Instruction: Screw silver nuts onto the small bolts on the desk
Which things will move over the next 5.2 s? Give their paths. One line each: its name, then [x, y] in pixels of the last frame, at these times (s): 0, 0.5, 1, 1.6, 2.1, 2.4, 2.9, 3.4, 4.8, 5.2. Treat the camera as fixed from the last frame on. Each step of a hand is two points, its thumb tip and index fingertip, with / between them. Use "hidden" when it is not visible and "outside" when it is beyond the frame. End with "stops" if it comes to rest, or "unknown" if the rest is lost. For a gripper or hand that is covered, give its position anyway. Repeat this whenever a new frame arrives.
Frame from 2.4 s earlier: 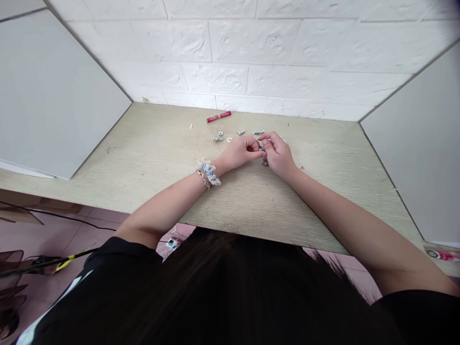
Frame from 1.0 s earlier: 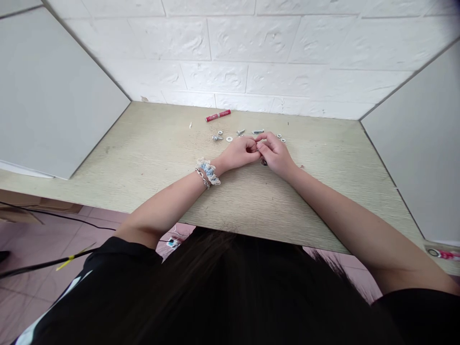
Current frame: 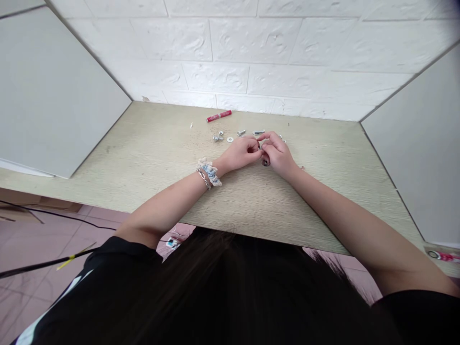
left hand: [261, 152]/[251, 157] [257, 142]/[251, 151] stops
right hand: [260, 145]/[258, 142] [253, 148]/[258, 144] [252, 145]/[255, 145] [253, 149]/[254, 145] [254, 144]/[258, 155] [256, 144]/[260, 157] [256, 144]/[259, 156] [252, 153]/[256, 154] [259, 142]/[258, 154] [253, 153]/[255, 146]

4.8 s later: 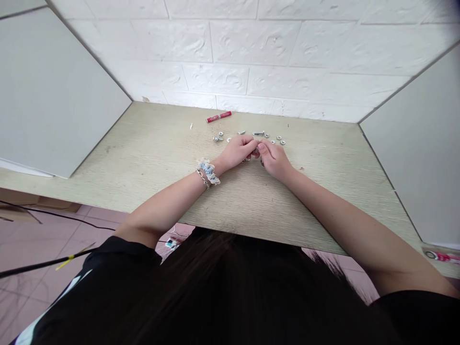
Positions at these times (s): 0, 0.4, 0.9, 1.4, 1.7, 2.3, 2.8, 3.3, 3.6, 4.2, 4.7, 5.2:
right hand: [259, 143]/[257, 155] [253, 154]/[255, 146] stops

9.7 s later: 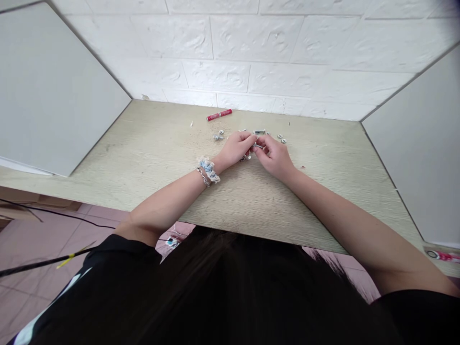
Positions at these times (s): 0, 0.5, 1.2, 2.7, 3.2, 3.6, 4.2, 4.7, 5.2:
left hand: [255, 138]/[251, 150] [257, 138]/[249, 151] [261, 134]/[253, 146] [262, 135]/[256, 150] [237, 126]/[240, 123] [226, 131]/[226, 127] [240, 137]/[245, 130] [239, 136]/[241, 139] [238, 137]/[241, 140]
right hand: [254, 149]/[253, 146] [255, 150]/[253, 149] [255, 147]/[257, 148] [256, 144]/[261, 152] [268, 144]/[277, 152] [272, 143]/[275, 154] [266, 149]/[274, 157] [261, 149]/[271, 160] [262, 145]/[270, 155]

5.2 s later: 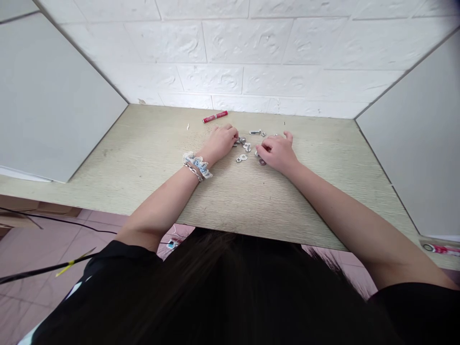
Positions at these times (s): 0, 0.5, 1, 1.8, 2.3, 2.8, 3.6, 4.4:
left hand: [234, 138]/[237, 141] [234, 138]/[237, 141] [234, 139]/[240, 140] [251, 148]/[264, 151] [224, 150]/[223, 135] [218, 139]/[221, 140] [223, 140]/[224, 136] [237, 140]/[234, 128]
right hand: [258, 146]/[266, 155] [257, 146]/[265, 155] [258, 145]/[265, 154] [260, 137]/[257, 140] [257, 139]/[257, 141] [256, 140]/[257, 142] [255, 142]/[255, 144] [253, 143]/[254, 145]

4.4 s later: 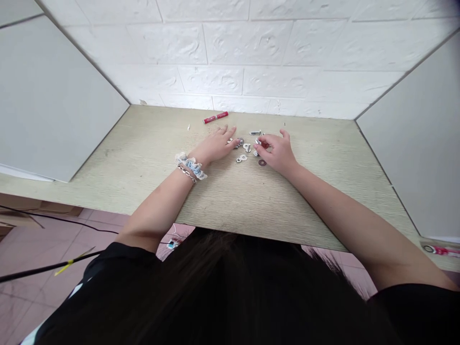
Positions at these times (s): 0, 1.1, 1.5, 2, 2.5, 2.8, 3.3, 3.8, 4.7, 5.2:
long silver bolt: hidden [240, 145] [246, 145] [250, 146] stops
left hand: [238, 140]/[235, 129] [232, 143]/[233, 145] [247, 145]/[249, 143] [240, 149]/[252, 139] [250, 152]/[245, 155] [239, 156]/[238, 158] [237, 153]/[238, 155] [234, 150]/[240, 153] [221, 114]/[229, 116] [237, 148]/[235, 150]

